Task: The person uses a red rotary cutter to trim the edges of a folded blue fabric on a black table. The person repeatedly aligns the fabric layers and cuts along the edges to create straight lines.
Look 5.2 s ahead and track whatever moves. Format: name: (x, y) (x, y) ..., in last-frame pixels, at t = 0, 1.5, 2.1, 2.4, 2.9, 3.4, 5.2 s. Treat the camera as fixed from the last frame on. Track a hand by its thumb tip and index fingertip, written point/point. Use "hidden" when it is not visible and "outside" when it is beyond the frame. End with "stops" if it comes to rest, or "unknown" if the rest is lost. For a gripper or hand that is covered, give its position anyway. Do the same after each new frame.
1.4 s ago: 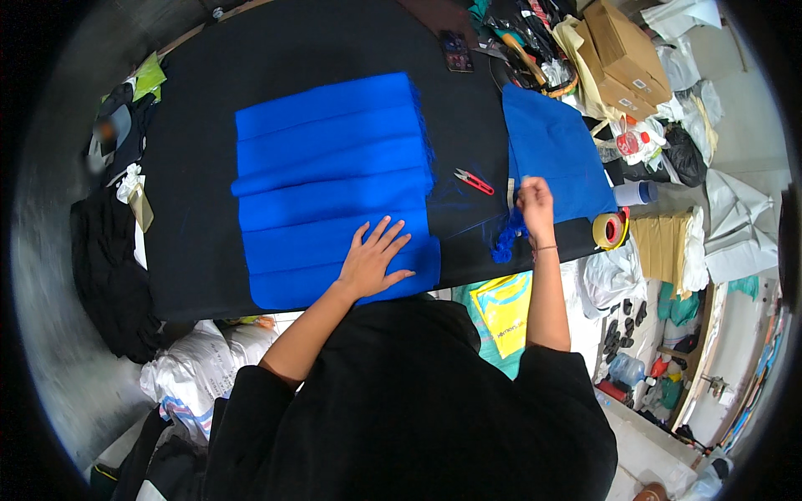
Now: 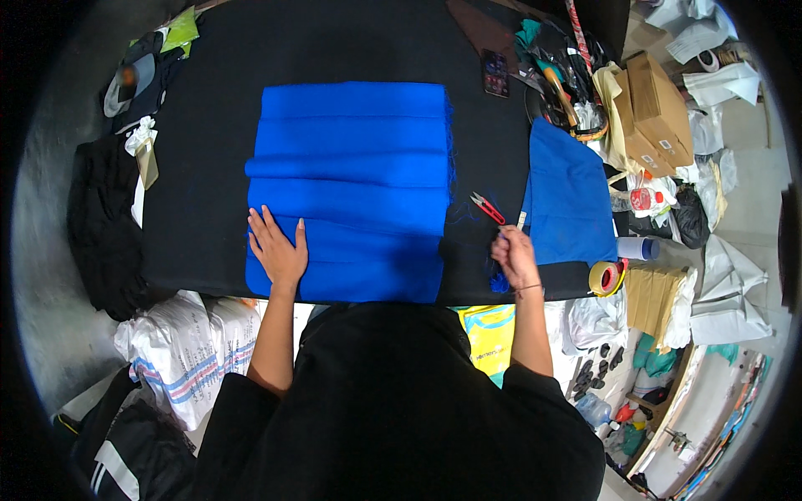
bundle of blue threads: (500, 281) (500, 270) (513, 274) (562, 248) (562, 248) (525, 260) (506, 270)
right hand: (503, 229)/(503, 236) (498, 259)/(509, 248) (495, 249)/(504, 242) (449, 246)/(448, 248) (474, 257)/(478, 247) (524, 244)/(521, 240) (519, 235)/(525, 233)

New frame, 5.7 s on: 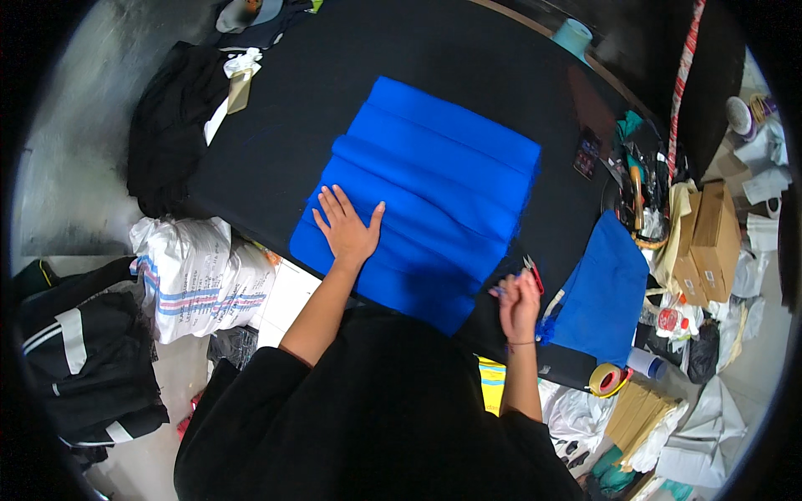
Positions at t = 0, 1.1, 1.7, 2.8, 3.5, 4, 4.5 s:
bundle of blue threads: (545, 331) (545, 331) (533, 336) (518, 339) (537, 333) stops
right hand: (521, 274)/(518, 284) (538, 277)/(535, 287) (571, 301)/(571, 310) (551, 283)/(547, 295) (473, 287)/(490, 294) (475, 272)/(485, 292) (473, 274)/(482, 294)

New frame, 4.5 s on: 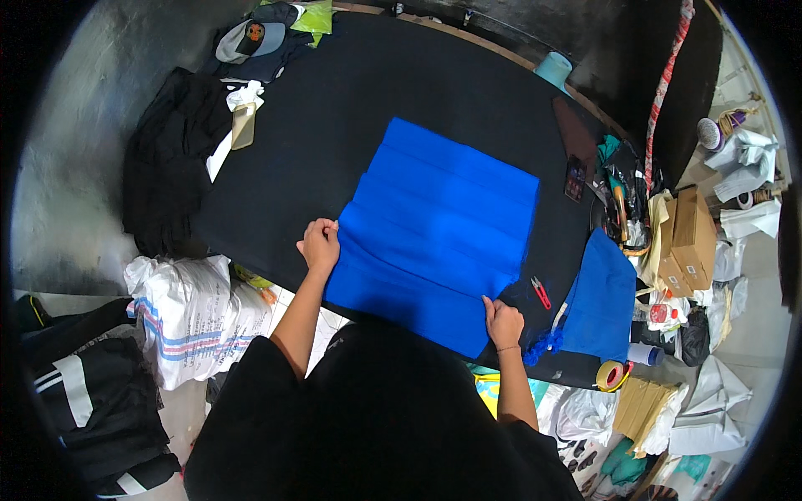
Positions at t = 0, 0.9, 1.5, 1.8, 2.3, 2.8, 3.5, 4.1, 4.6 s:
left hand: (334, 222)/(332, 226) (371, 265)/(357, 248) (338, 263)/(334, 262) (338, 260)/(336, 262) (340, 260)/(322, 253) (329, 259)/(327, 256) (323, 258)/(318, 264) (317, 246)/(300, 242) (383, 253)/(361, 226)
right hand: (486, 297)/(494, 315) (502, 313)/(517, 323) (487, 312)/(502, 324) (482, 315)/(496, 326) (495, 320)/(502, 323) (503, 296)/(499, 309) (468, 307)/(482, 311) (469, 307)/(484, 312) (527, 297)/(518, 318)

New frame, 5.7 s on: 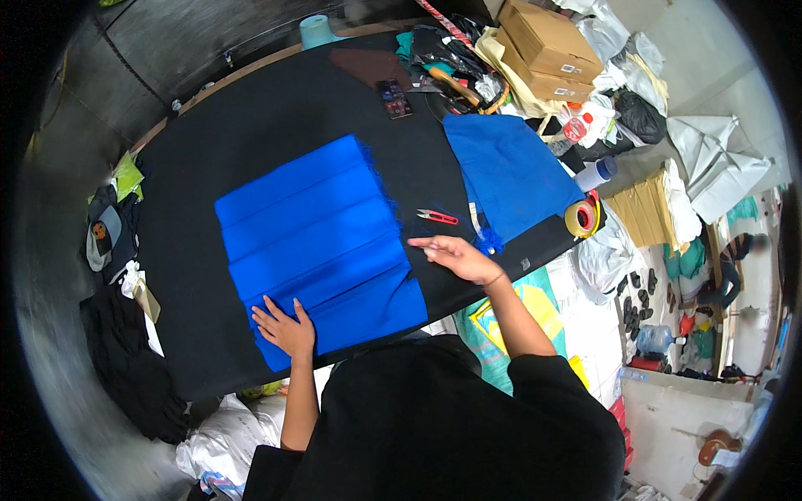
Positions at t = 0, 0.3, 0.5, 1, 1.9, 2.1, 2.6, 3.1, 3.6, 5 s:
red thread snips: (437, 217) (437, 217) (437, 217) (437, 217) (437, 217) (437, 217) (437, 217) (437, 217) (437, 217) (416, 256)
bundle of blue threads: (489, 244) (489, 244) (489, 244) (489, 244) (481, 259) (484, 261) (485, 254) stops
right hand: (427, 253)/(426, 257) (424, 248)/(431, 250) (428, 270)/(435, 258) (465, 227)/(461, 242) (490, 262)/(491, 243) (495, 260)/(493, 241) (491, 259)/(504, 240) (500, 255)/(514, 206) (485, 213)/(483, 200) (412, 247)/(418, 265)

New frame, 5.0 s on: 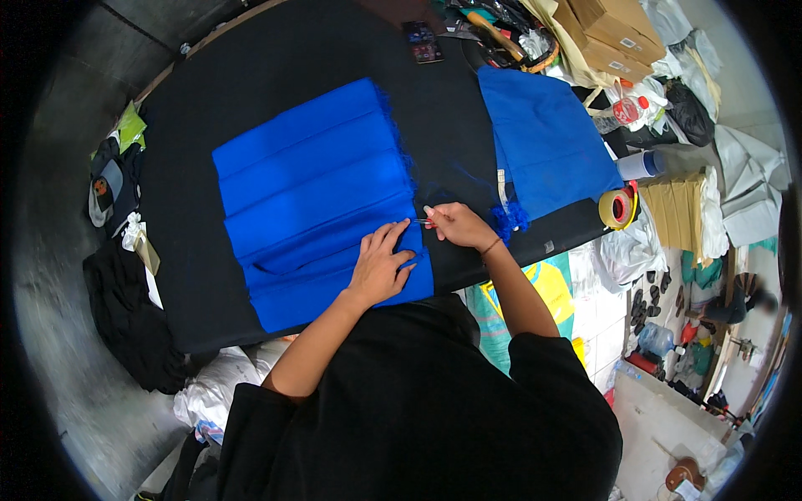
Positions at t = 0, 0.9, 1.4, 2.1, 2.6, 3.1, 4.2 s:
red thread snips: (430, 220) (430, 225) (438, 251) (431, 255) (437, 252) (447, 285) (448, 226)
left hand: (411, 267)/(413, 255) (410, 269)/(414, 257) (414, 270)/(412, 259) (413, 273)/(412, 264) (409, 272)/(409, 264) (315, 322)/(310, 301) (264, 277)/(257, 274)
right hand: (427, 210)/(432, 229) (425, 216)/(433, 229) (435, 240)/(441, 257) (427, 243)/(434, 263) (420, 270)/(427, 266) (426, 299)/(440, 292) (428, 234)/(443, 235)

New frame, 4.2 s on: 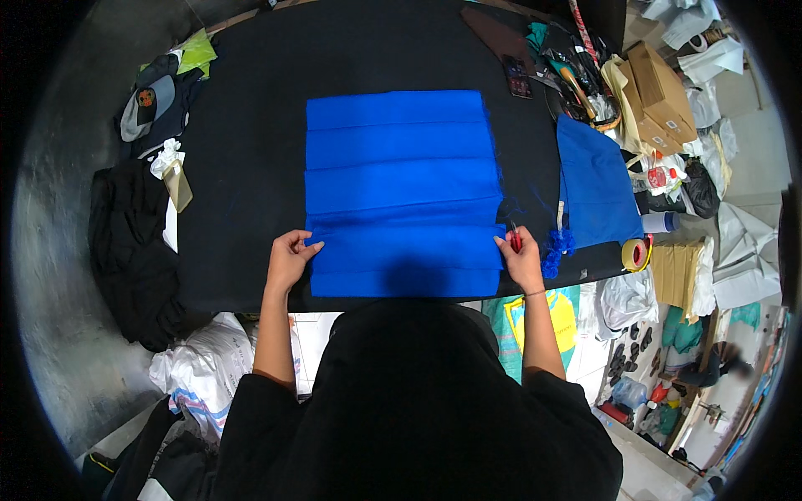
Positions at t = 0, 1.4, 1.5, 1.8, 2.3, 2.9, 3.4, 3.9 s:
red thread snips: (515, 237) (515, 263) (514, 263) (514, 266) (514, 266) (505, 211) (514, 271) (509, 249)
left hand: (320, 245)/(312, 240) (320, 264)/(312, 274) (319, 265)/(312, 274) (317, 267)/(311, 266) (310, 261)/(300, 256) (306, 221)/(301, 221) (295, 275)/(295, 266) (391, 257)/(387, 247)
right hand: (496, 240)/(508, 244) (497, 264)/(504, 273) (497, 264)/(504, 273) (497, 266)/(505, 275) (498, 269)/(507, 272) (483, 214)/(494, 213) (492, 279)/(502, 273) (488, 252)/(501, 255)

